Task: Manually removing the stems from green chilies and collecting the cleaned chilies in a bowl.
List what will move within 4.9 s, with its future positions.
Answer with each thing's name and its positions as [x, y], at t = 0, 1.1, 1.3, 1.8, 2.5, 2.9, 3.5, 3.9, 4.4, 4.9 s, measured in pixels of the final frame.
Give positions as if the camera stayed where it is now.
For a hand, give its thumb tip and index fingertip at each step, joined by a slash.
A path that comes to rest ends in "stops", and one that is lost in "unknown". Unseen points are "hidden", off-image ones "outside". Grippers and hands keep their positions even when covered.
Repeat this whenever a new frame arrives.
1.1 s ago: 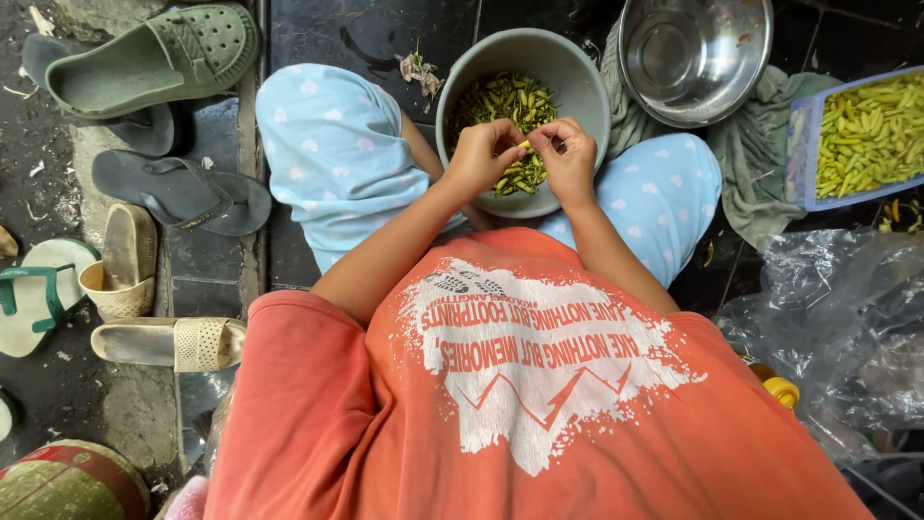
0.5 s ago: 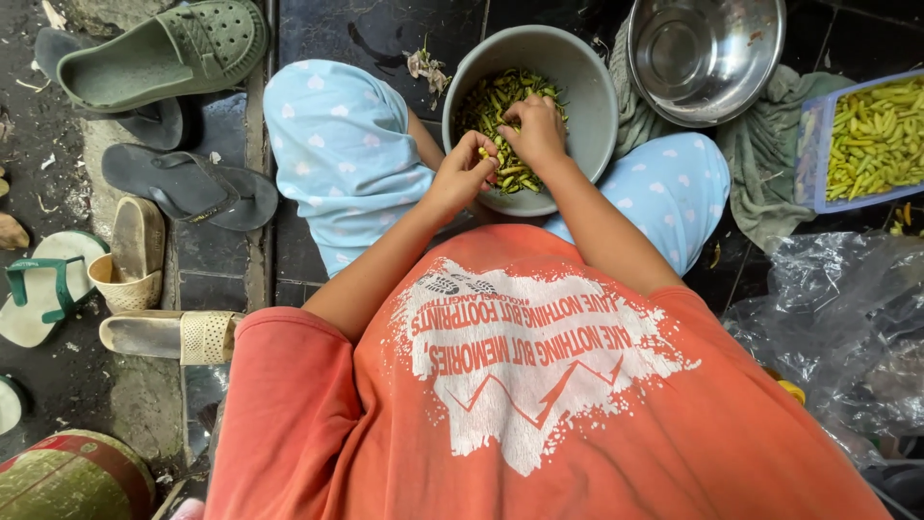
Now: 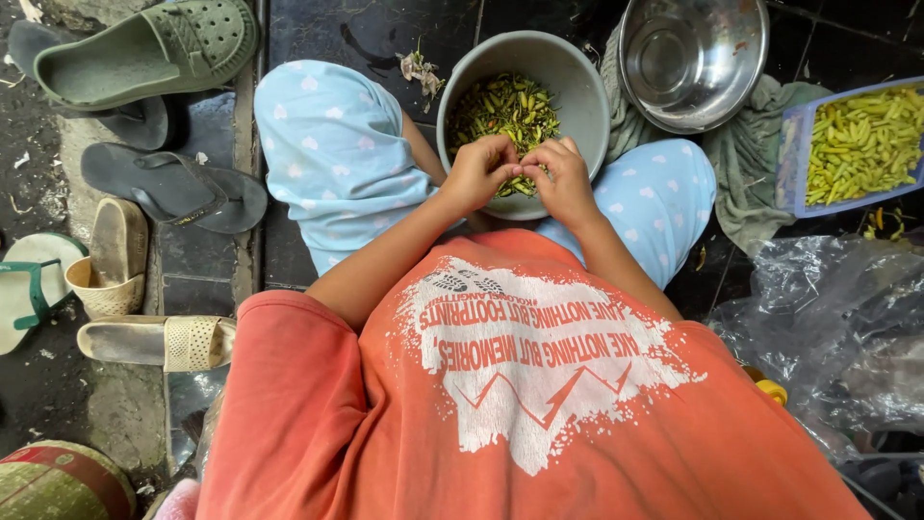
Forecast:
small bunch of green chilies: hidden [491, 131] [469, 115] [464, 164] [464, 171] [465, 175] [476, 116] [439, 119] [489, 112] [462, 111]
green chili: hidden hidden hidden [497, 114] [514, 188] hidden hidden hidden hidden hidden
left hand: [521, 168]/[514, 166] [505, 125]/[501, 126] [482, 118]/[480, 112] [475, 139]/[475, 132] [501, 190]/[504, 195] [471, 148]/[477, 161] [493, 112]/[491, 114] [452, 106]/[455, 95] [519, 112]/[509, 110] [487, 111]/[491, 108]
right hand: [518, 167]/[518, 170] [516, 132]/[520, 124] [537, 118]/[528, 93] [493, 121]/[498, 112] [503, 169]/[506, 173] [510, 111]/[517, 114] [502, 131]/[501, 135] [467, 134]/[471, 125] [514, 105]/[520, 101] [496, 117]/[489, 113]

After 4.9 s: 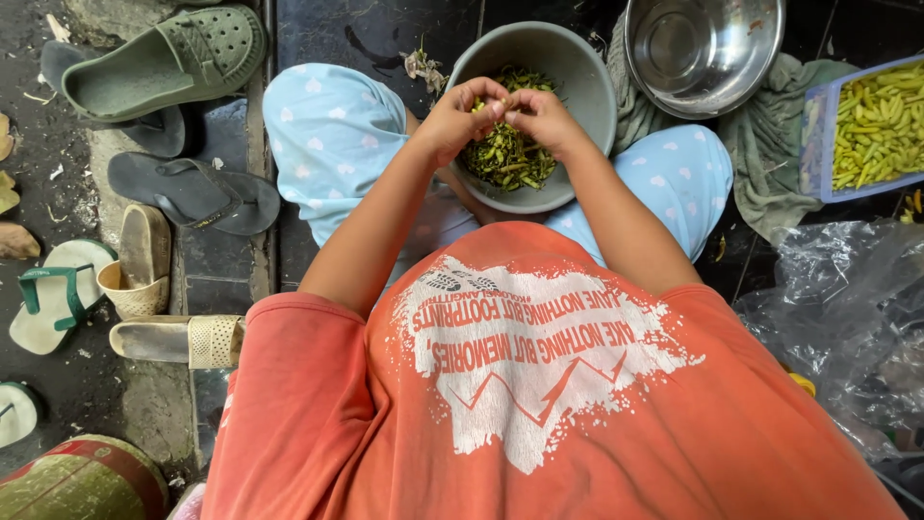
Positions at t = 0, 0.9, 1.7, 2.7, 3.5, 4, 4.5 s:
small bunch of green chilies: [478, 107] [474, 133] [477, 136] [497, 106] [477, 137] [460, 113] [493, 152]
green chili: hidden hidden hidden hidden hidden [509, 128] [520, 164]
left hand: [504, 106]/[508, 103] [486, 104]/[488, 110] [489, 107]/[489, 112] [519, 102]/[524, 96] [496, 146]/[500, 139] [488, 109]/[483, 105] [520, 160]/[513, 156]
right hand: [513, 113]/[506, 108] [512, 131]/[518, 122] [506, 128]/[508, 123] [533, 95]/[536, 105] [501, 119]/[504, 137] [503, 131]/[506, 120] [525, 154]/[522, 153]

